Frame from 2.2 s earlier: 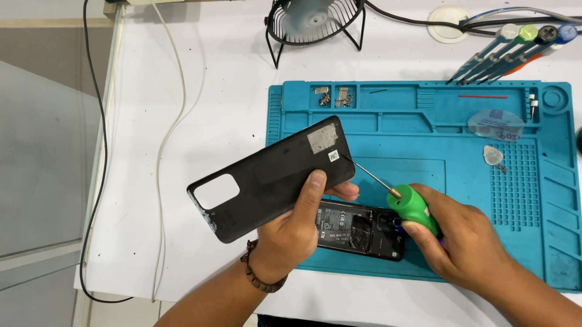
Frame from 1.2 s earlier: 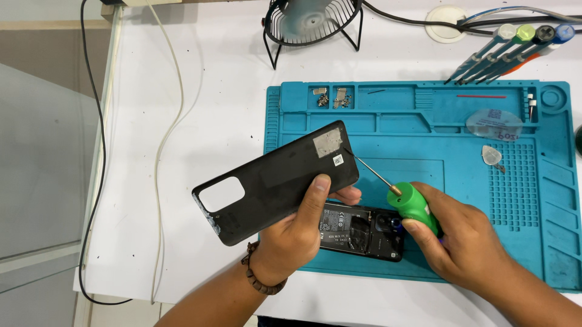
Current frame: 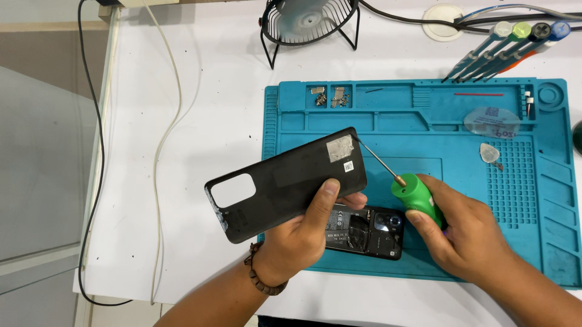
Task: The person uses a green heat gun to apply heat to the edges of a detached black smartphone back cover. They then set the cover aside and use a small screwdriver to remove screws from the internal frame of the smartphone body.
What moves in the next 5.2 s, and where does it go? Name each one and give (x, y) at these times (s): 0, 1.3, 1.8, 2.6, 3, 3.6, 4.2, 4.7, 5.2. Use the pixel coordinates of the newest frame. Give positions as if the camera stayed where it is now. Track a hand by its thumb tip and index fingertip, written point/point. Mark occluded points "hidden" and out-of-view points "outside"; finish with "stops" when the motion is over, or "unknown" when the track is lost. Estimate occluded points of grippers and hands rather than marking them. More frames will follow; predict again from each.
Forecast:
black phone back cover: (286, 185) (261, 182) (263, 182) (290, 169) (314, 176) (336, 181) (359, 237) (403, 294) (433, 309)
green tool with thin metal tip: (416, 198) (403, 216) (406, 209) (427, 202) (413, 208) (422, 201) (429, 229) (412, 295) (425, 280)
left hand: (334, 185)/(356, 191) (313, 177)/(337, 176) (313, 177)/(337, 180) (327, 190)/(325, 201) (339, 186)/(331, 204) (343, 188)/(348, 161) (355, 211)/(377, 192) (413, 276)/(434, 276) (442, 298)/(459, 303)
right hand: (413, 215)/(411, 182) (401, 235)/(395, 201) (404, 227)/(400, 193) (429, 217)/(418, 187) (410, 227)/(404, 191) (420, 220)/(413, 179) (442, 233)/(408, 223) (413, 323)/(424, 293) (449, 261)/(439, 264)

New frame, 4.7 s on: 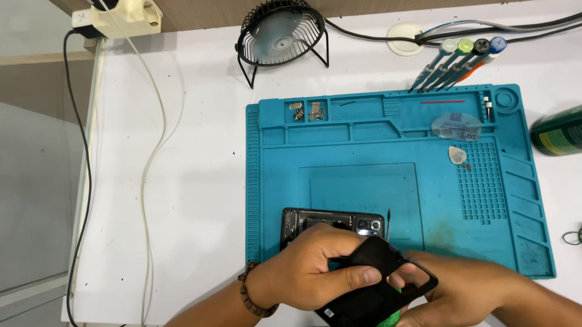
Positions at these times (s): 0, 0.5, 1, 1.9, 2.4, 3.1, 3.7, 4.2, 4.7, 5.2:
black phone back cover: (373, 292) (403, 305) (399, 297) (398, 298) (398, 303) (395, 295) (384, 269) (377, 259) (363, 228) (314, 215)
green tool with thin metal tip: (393, 295) (400, 279) (410, 256) (407, 250) (412, 249) (407, 239) outside (405, 321) (396, 222) (423, 195)
left hand: (379, 274)/(401, 274) (410, 293)/(427, 298) (402, 276)/(420, 274) (402, 280)/(412, 280) (403, 285)/(417, 281) (402, 272)/(412, 273) (384, 243)/(398, 243) (373, 233)/(387, 231) (347, 217)/(360, 197) (310, 189)/(321, 165)
right hand: (394, 322)/(404, 292) (416, 258)/(410, 262) (415, 236)/(412, 237) (418, 224)/(415, 229) (443, 203)/(441, 205) (510, 146)/(508, 146) (538, 154)/(546, 153) (528, 147)/(535, 154) (401, 246)/(369, 209) (428, 217)/(419, 185)

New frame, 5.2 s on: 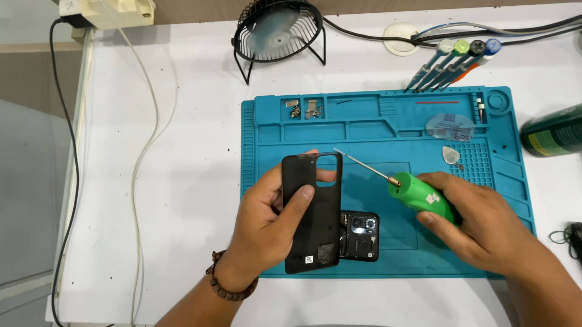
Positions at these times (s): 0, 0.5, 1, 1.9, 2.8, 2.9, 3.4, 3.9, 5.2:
black phone back cover: (312, 213) (310, 219) (300, 228) (300, 234) (303, 236) (302, 236) (210, 169) (215, 178) (216, 178)
green tool with thin metal tip: (418, 195) (415, 204) (420, 204) (418, 205) (417, 206) (430, 194) (434, 166) (428, 168) outside
opened smartphone body: (350, 235) (350, 235) (350, 235) (350, 235) (350, 235) (350, 235) (350, 235) (350, 235) (382, 260)
left hand: (308, 188)/(319, 164) (309, 197)/(320, 172) (307, 199)/(319, 191) (309, 204)/(321, 202) (313, 206)/(324, 212) (308, 205)/(320, 208) (216, 141)/(201, 110) (214, 145)/(198, 139) (365, 256)/(366, 235)
right hand: (423, 217)/(414, 185) (410, 227)/(410, 190) (419, 229)/(415, 192) (417, 229)/(414, 193) (414, 229)/(412, 193) (423, 217)/(428, 180) (422, 187)/(439, 152) (419, 188)/(433, 154) outside

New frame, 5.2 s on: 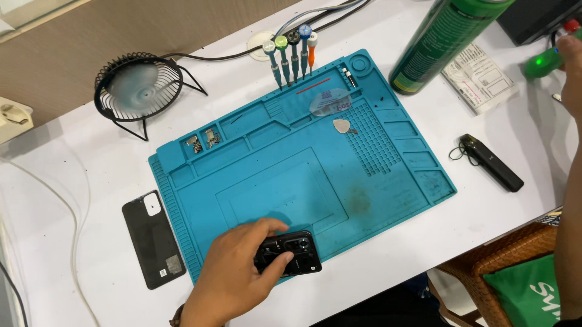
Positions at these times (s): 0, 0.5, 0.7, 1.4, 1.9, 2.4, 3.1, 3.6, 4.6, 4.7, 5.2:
opened smartphone body: (277, 255) (265, 220) (260, 208) (264, 221) (268, 218) (266, 219) (247, 208) (253, 205) stops
small screwdriver with black cap: (295, 57) (295, 57) (295, 57) (295, 57) (299, 66) (298, 68) (313, 137) (318, 145) (317, 157) (315, 158) (324, 152)
left hand: (288, 253)/(285, 233) (246, 219)/(226, 187) (249, 217)/(222, 172) (271, 245)/(244, 198) (272, 248)/(246, 199) (270, 249)/(244, 203) (250, 242)/(222, 198) (257, 243)/(230, 198) (260, 239)/(233, 194) stops

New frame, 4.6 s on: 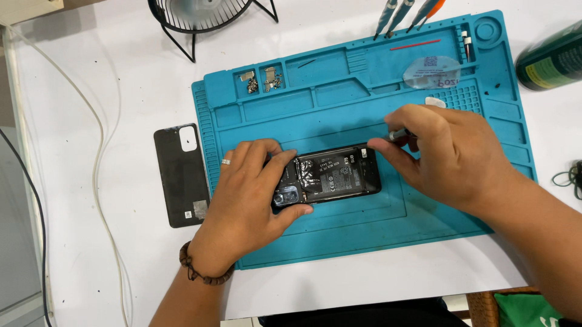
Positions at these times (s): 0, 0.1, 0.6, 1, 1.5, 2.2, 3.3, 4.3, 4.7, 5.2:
small screwdriver with black cap: (397, 135) (395, 136) (402, 131) (400, 135) (407, 130) (412, 127) (411, 134) (409, 136) (412, 138) (415, 137)
left hand: (313, 212)/(294, 153) (313, 210)/(294, 154) (314, 210)/(296, 153) (313, 209)/(297, 153) (312, 209)/(296, 153) (313, 210)/(295, 154) (320, 212)/(313, 157) (330, 212)/(332, 155) (333, 214)/(335, 161) (334, 213)/(332, 162)
right hand: (376, 147)/(396, 118) (381, 149)/(392, 120) (379, 160)/(403, 122) (389, 150)/(397, 120) (385, 144)/(407, 126) (383, 142)/(412, 125) (396, 155)/(410, 125) (397, 148)/(410, 120) (391, 154)/(414, 128) (388, 158)/(418, 124)

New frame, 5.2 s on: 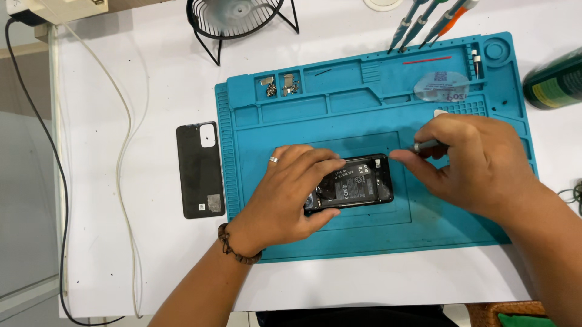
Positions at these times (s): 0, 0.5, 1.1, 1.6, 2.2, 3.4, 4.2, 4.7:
opened smartphone body: (342, 183) (342, 183) (341, 184) (342, 185) (341, 185) (341, 184) (342, 183) (353, 196)
small screwdriver with black cap: (422, 146) (419, 147) (422, 144) (420, 146) (421, 145) (425, 145) (432, 138) (436, 138)
left hand: (342, 213)/(343, 164) (340, 213)/(342, 165) (341, 215)/(342, 165) (341, 215)/(342, 165) (343, 215)/(342, 165) (343, 212)/(341, 166) (346, 201)/(344, 166) (378, 157)/(368, 168)
right hand: (396, 165)/(425, 133) (394, 168)/(426, 130) (396, 161)/(429, 129) (396, 165)/(425, 129) (411, 157)/(424, 132) (402, 158)/(429, 130) (418, 143)/(432, 130) (422, 141)/(441, 121)

